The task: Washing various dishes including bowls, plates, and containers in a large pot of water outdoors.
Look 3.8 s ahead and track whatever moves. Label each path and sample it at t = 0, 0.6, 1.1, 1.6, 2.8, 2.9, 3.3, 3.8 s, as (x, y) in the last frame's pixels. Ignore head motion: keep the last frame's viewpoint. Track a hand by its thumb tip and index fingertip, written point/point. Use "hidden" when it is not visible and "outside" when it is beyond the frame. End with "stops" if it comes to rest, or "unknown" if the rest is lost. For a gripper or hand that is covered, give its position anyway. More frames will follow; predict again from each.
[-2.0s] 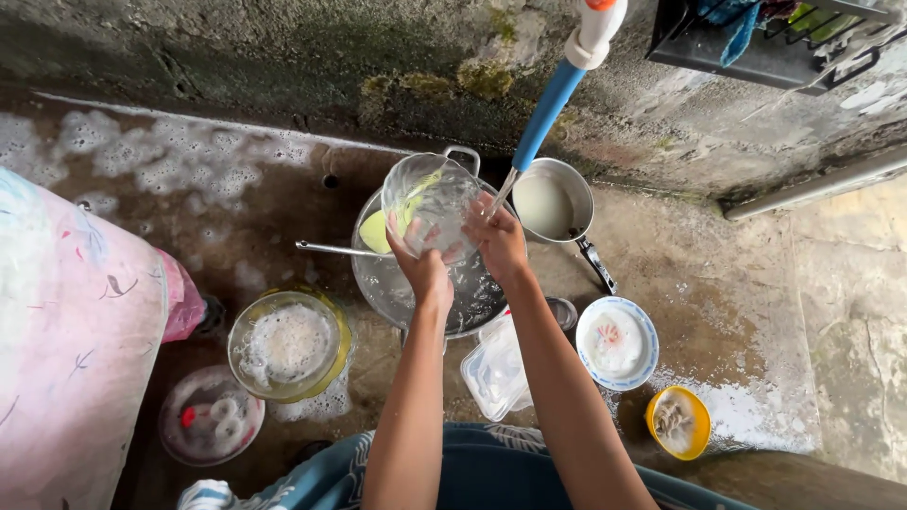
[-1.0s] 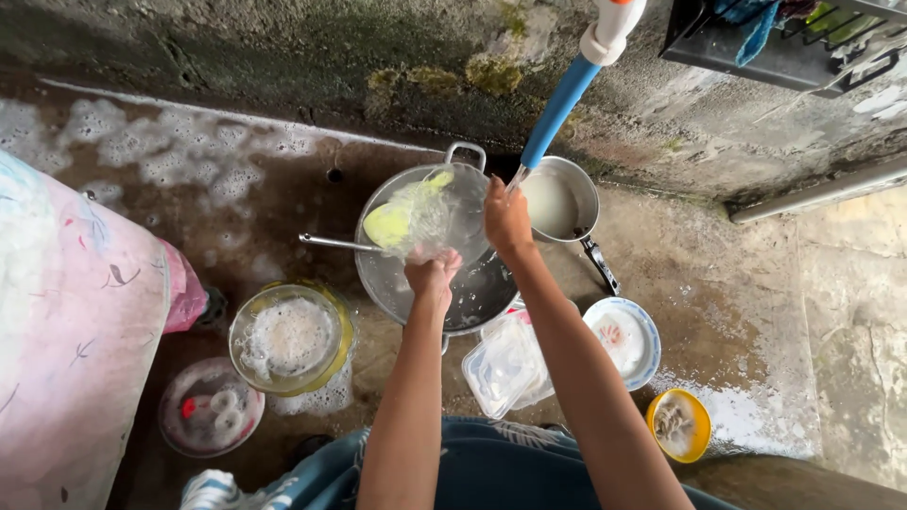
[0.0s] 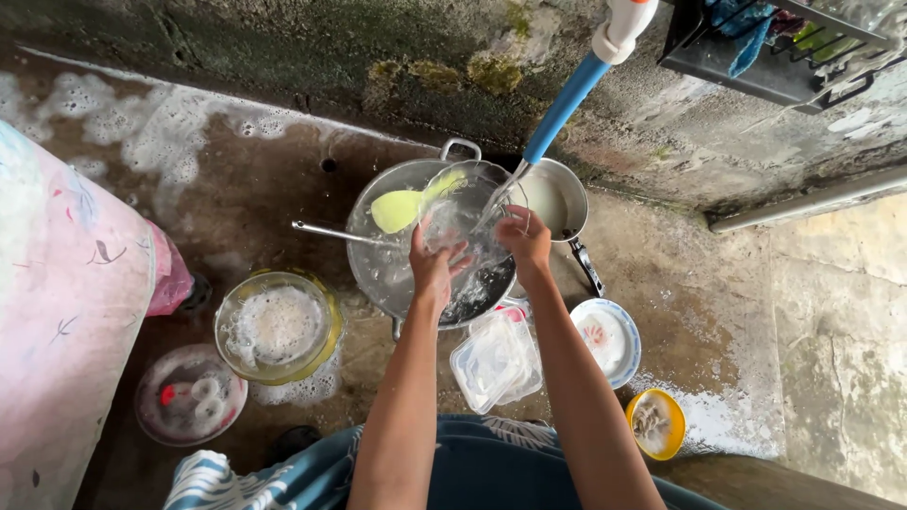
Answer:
clear glass bowl: (472, 214) (478, 216) (572, 243) (589, 256) (453, 237) (449, 239) (459, 245) (580, 252)
left hand: (452, 247)/(426, 217) (453, 250)/(436, 216) (522, 254)/(526, 256) (555, 266)/(547, 231) (408, 263)/(405, 225) (413, 266)/(407, 229) (437, 261)/(434, 242) (526, 223)/(531, 223)
right hand: (503, 225)/(509, 206) (511, 228)/(514, 216) (618, 294)/(612, 272) (643, 246)/(640, 230) (492, 201)/(491, 199) (495, 203)/(487, 186) (504, 210)/(491, 197) (604, 274)/(616, 268)

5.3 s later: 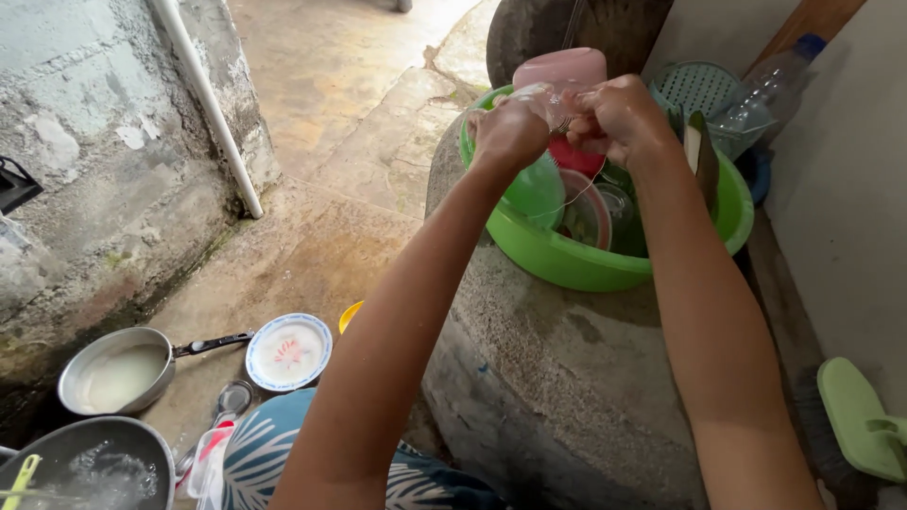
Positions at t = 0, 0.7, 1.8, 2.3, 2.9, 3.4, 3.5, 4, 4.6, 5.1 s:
left hand: (529, 115)/(526, 128) (545, 126)/(502, 98) outside outside outside outside outside outside outside outside
right hand: (569, 91)/(567, 106) (572, 116)/(594, 97) outside outside outside outside outside (50, 479)/(32, 473) outside outside

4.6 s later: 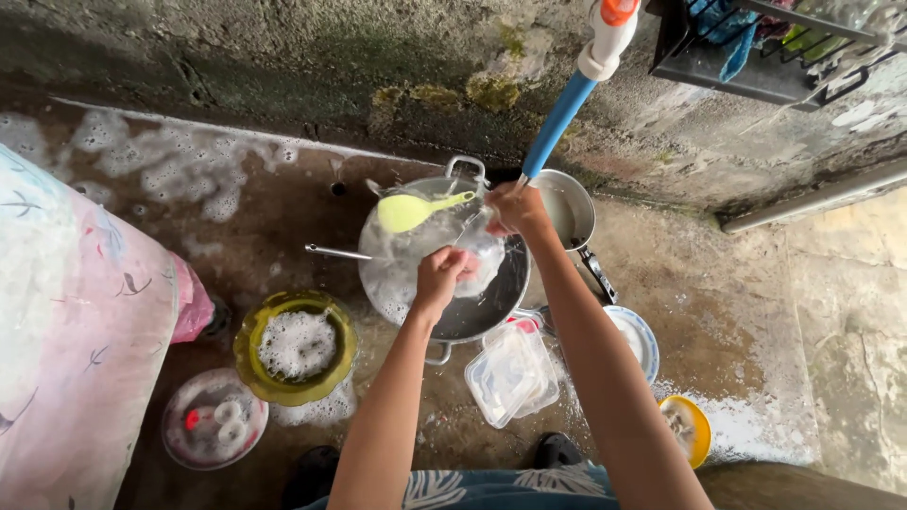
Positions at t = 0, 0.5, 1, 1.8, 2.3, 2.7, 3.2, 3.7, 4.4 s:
clear glass bowl: (465, 244) (464, 236) (461, 231) (472, 229) (482, 228) (474, 222) (445, 244) (473, 224) (460, 228)
left hand: (467, 253)/(473, 256) (419, 243)/(430, 238) (416, 239)/(420, 243) (453, 245)/(442, 226) (469, 263)/(443, 212) (462, 249)/(438, 212) (431, 259)/(414, 255) (441, 242)/(437, 190) (430, 250)/(425, 231)
right hand: (487, 194)/(491, 205) (491, 219)/(488, 201) (500, 224)/(503, 226) (493, 269)/(480, 271) (467, 233)/(468, 217) (492, 232)/(478, 211) (491, 235)/(483, 219) (503, 232)/(488, 231) (488, 238)/(496, 210)

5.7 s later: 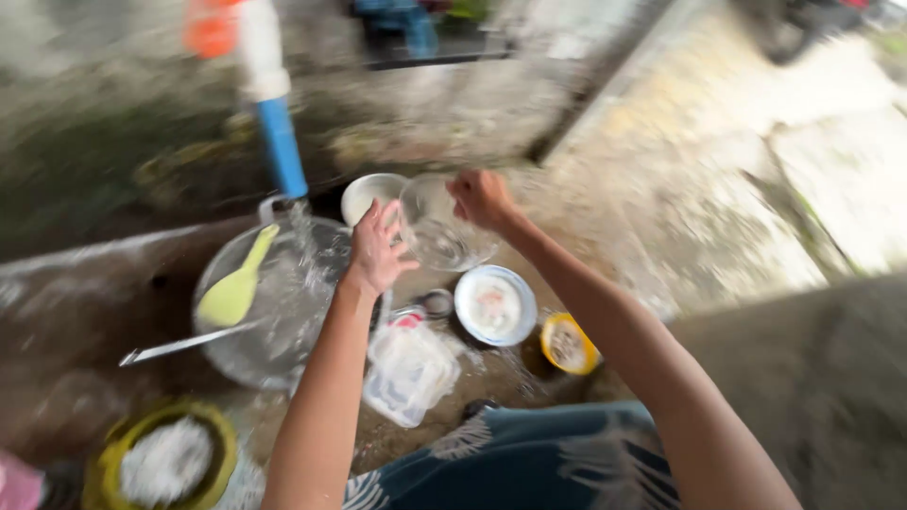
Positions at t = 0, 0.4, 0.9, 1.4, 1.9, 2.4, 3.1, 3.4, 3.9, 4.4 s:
clear glass bowl: (445, 222) (885, 160) outside outside outside outside outside outside hidden hidden
left hand: (374, 202)/(397, 205) (829, 120)/(723, 104) outside outside outside outside outside outside (333, 163)/(309, 163) (123, 464)/(92, 477)
right hand: (451, 183)/(459, 202) outside outside outside outside outside outside outside (381, 234)/(366, 222) (206, 396)/(217, 385)

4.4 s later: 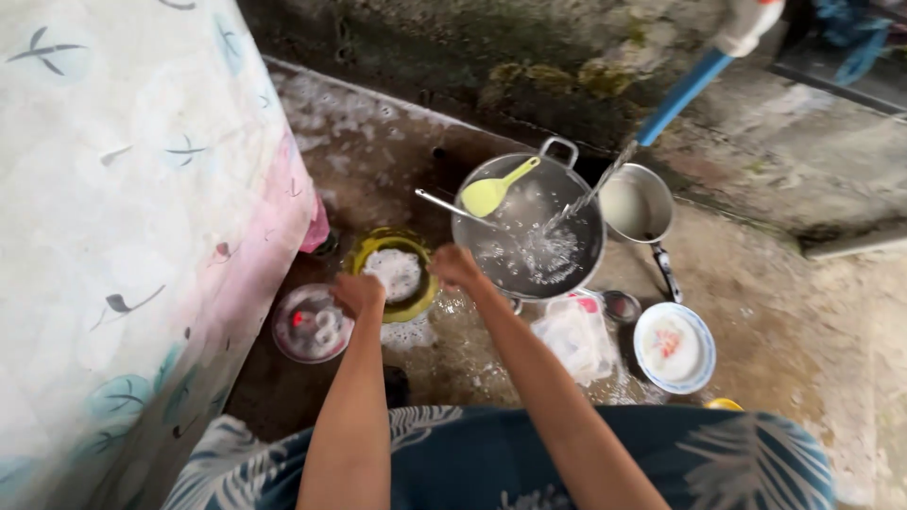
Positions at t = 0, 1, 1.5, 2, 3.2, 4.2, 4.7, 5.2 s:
translucent yellow scalloped bowl: (393, 273) (525, 223) (599, 201) (572, 204) (581, 180) (569, 182) (583, 171) (592, 179)
left hand: (366, 274)/(345, 269) (486, 209)/(487, 205) (553, 204)/(565, 196) (528, 197)/(537, 186) (609, 215)/(614, 190) (526, 190)/(519, 190) (545, 154)/(567, 155) (544, 173)/(568, 172)
right hand: (426, 267)/(434, 264) (572, 244)/(573, 231) (562, 229)/(570, 189) (598, 222)/(602, 199) (624, 157)/(618, 161) (597, 176)/(605, 173) (582, 216)/(575, 198) (571, 202)/(575, 175)

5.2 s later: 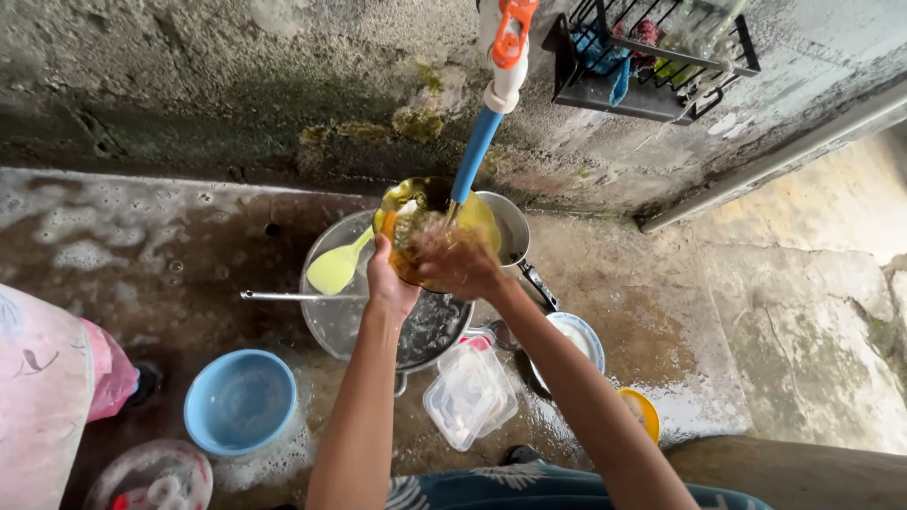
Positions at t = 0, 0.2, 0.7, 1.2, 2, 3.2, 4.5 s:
translucent yellow scalloped bowl: (437, 231) (469, 238) (436, 228) (417, 246) hidden outside hidden
left hand: (386, 238)/(410, 230) (402, 235)/(432, 227) (386, 240)/(410, 229) (399, 260)/(390, 261) outside outside (353, 269)/(358, 261)
right hand: (421, 264)/(418, 233) (419, 234)/(437, 216) (412, 275)/(408, 264) (469, 218)/(470, 216) outside outside (397, 303)/(385, 290)

